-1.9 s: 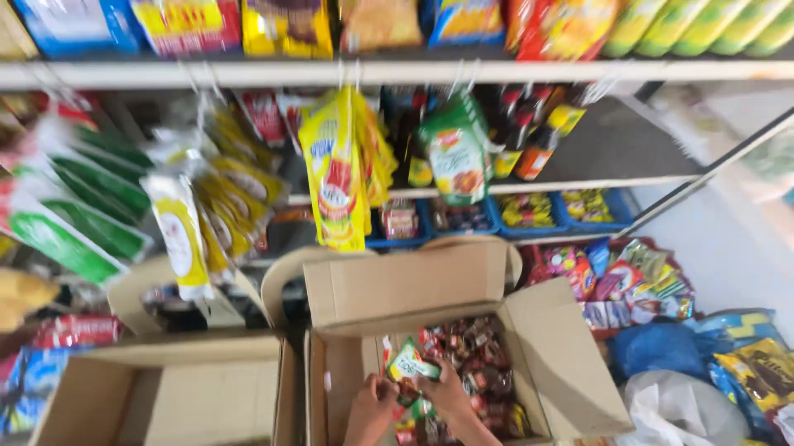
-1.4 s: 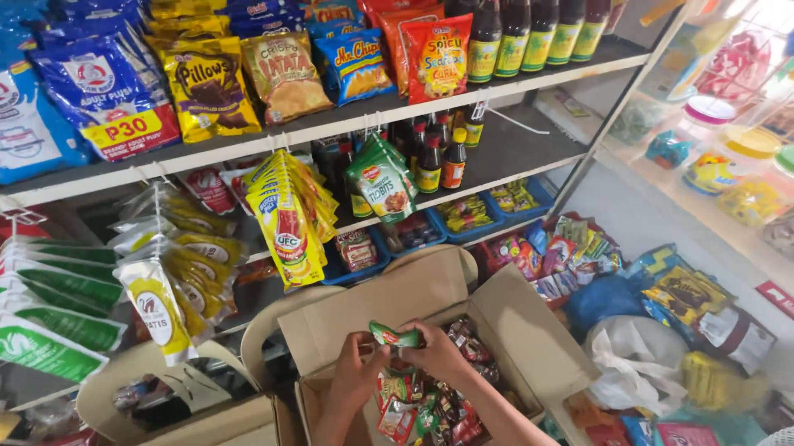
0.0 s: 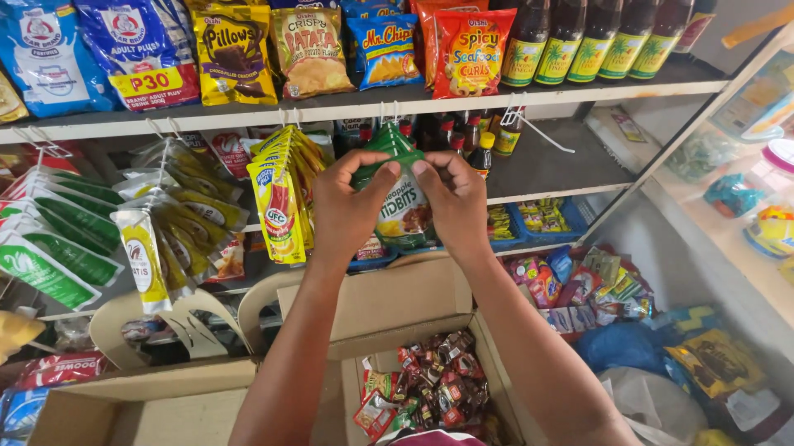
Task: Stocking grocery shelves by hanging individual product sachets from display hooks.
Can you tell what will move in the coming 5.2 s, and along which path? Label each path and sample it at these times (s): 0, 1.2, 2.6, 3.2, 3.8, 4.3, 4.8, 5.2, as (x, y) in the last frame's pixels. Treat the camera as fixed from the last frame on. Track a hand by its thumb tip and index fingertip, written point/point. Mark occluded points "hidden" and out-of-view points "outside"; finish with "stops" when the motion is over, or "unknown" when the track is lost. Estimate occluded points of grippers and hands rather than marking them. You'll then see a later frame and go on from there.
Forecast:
green Del Monte pineapple tidbits pouch: (399, 201) (398, 203) (400, 202) (396, 197) (395, 188) stops
left hand: (396, 168)/(391, 163) (391, 174)/(386, 168) (390, 175)/(389, 172) (389, 171)/(386, 167) (389, 160)/(385, 160) (389, 179)/(357, 162) (395, 233)/(374, 219) (390, 324)/(374, 312)
right hand: (419, 167)/(418, 167) (413, 167)/(409, 160) (414, 167)/(409, 165) (415, 164)/(411, 165) (410, 168)/(413, 163) (411, 191)/(420, 185) (408, 236)/(414, 232) (402, 321)/(404, 314)

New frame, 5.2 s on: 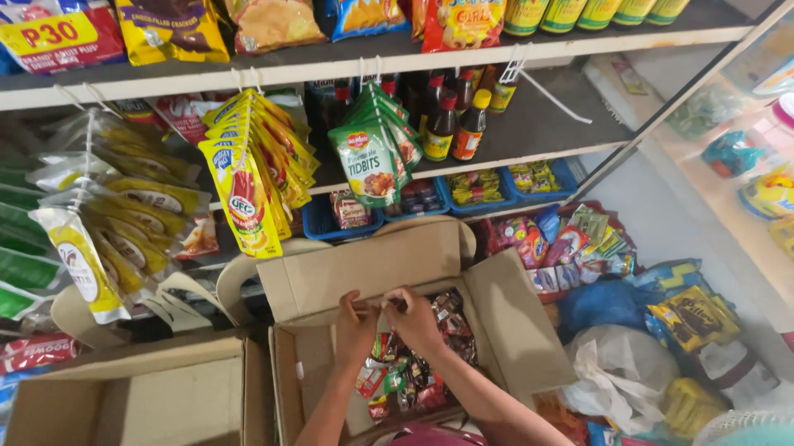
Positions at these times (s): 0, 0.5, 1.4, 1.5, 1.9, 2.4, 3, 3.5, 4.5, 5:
green Del Monte tomato sauce pouch: (395, 380) (395, 380) (395, 380) (395, 380) (400, 377) (387, 385) (375, 398) (367, 384) (409, 339) (411, 316)
left hand: (375, 305)/(357, 293) (355, 397)/(343, 393) (381, 418)/(374, 415) (385, 417)/(377, 415) (384, 408)/(376, 408) (386, 409)/(374, 395) (381, 401)/(373, 392) (364, 380)/(335, 357) (374, 314)/(379, 315) (379, 291)/(384, 284)
right hand: (387, 303)/(389, 295) (405, 367)/(409, 361) (402, 403)/(405, 395) (401, 406)/(404, 393) (398, 406)/(404, 384) (396, 404)/(395, 395) (380, 418)/(385, 394) (375, 393)/(381, 380) (435, 305)/(432, 303) (448, 285)/(446, 283)

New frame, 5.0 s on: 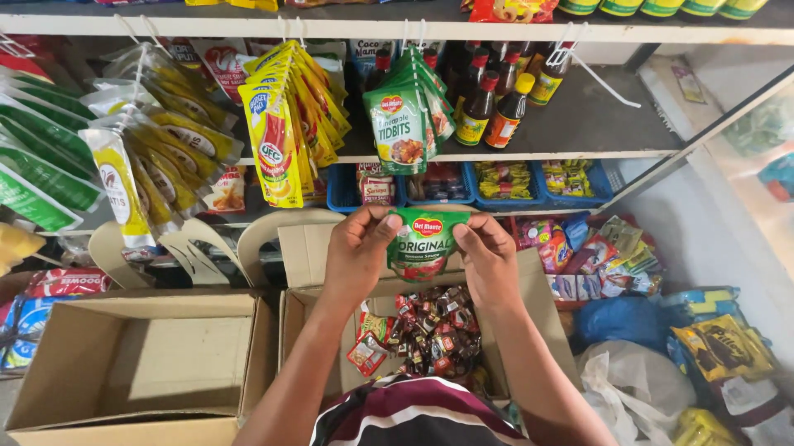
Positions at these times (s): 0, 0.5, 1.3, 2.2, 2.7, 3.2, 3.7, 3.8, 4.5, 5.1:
green Del Monte tomato sauce pouch: (423, 244) (421, 242) (415, 218) (406, 162) (405, 158) (409, 155) (402, 143) (402, 143) (411, 139) (411, 139)
left hand: (395, 219)/(400, 217) (388, 213)/(391, 210) (403, 192)/(388, 175) (391, 123)/(386, 122) (389, 118)/(384, 115) (390, 115)/(386, 112) (388, 150)/(350, 131) (388, 160)/(352, 141) (349, 327)/(338, 314) (362, 400)/(347, 384)
right hand: (462, 229)/(461, 226) (462, 222)/(460, 218) (427, 204)/(425, 199) (429, 129)/(427, 162) (429, 121)/(416, 146) (422, 118)/(422, 128) (415, 145)/(423, 142) (415, 154)/(424, 150) (414, 324)/(415, 320) (411, 376)/(411, 376)

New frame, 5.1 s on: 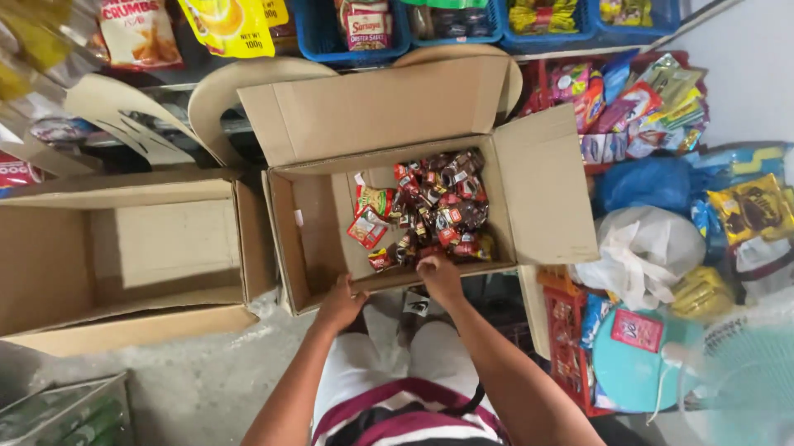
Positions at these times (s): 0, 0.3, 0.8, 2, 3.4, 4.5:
red Jolly whole mushrooms pouch: (368, 228) (368, 228) (374, 226) (411, 250) (470, 216) (545, 79)
left hand: (367, 291)/(348, 274) (370, 281)/(358, 272) (363, 235)/(351, 235) (403, 260)/(390, 248) (445, 179)/(438, 179) outside
right hand: (420, 265)/(420, 264) (413, 267)/(414, 263) (400, 262)/(405, 256) (416, 251)/(414, 236) (538, 177)/(528, 163) outside

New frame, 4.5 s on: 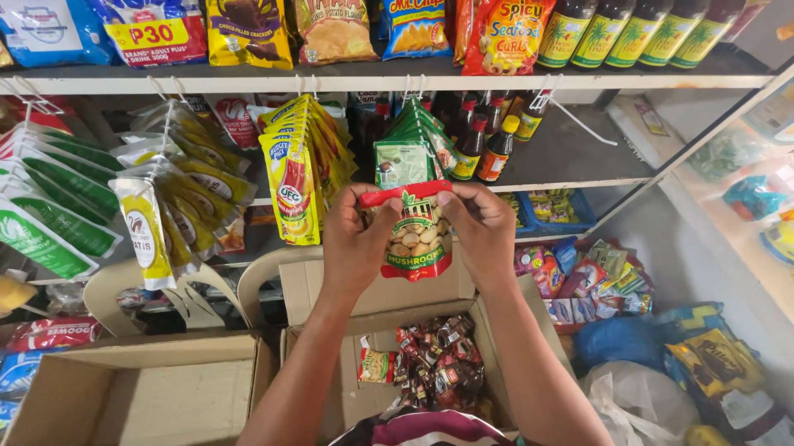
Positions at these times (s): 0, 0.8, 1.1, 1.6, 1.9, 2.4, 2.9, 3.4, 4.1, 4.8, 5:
red Jolly whole mushrooms pouch: (413, 230) (406, 199) (402, 199) (401, 194) (403, 189) stops
left hand: (396, 202)/(385, 198) (388, 169)/(377, 166) (386, 171)/(375, 166) (385, 166)/(375, 157) (385, 174)/(361, 159) (391, 197)/(364, 180) (377, 346)/(364, 333) (361, 427)/(346, 414) (369, 413)/(357, 405) (375, 396)/(369, 396) (372, 397)/(367, 398)
right hand: (443, 197)/(440, 192) (435, 162)/(432, 161) (431, 165)/(427, 165) (427, 162)/(429, 159) (429, 167)/(431, 167) (442, 192)/(443, 190) (418, 338)/(422, 332) (387, 394)/(390, 390) (384, 390)/(389, 370) (381, 397)/(382, 380) (382, 402)/(384, 393)

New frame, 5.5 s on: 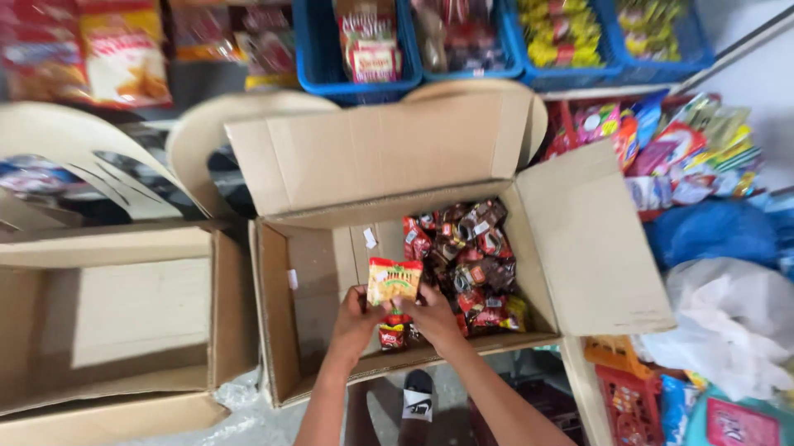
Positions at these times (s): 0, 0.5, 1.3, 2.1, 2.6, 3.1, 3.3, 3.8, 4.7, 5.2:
red Jolly sliced mushrooms pouch: (393, 287) (360, 431) hidden hidden hidden hidden hidden outside outside outside
left hand: (388, 304)/(379, 291) (372, 366)/(356, 325) (251, 405)/(255, 338) unknown
right hand: (397, 300)/(399, 294) (411, 340)/(412, 304) (450, 312)/(452, 285) unknown

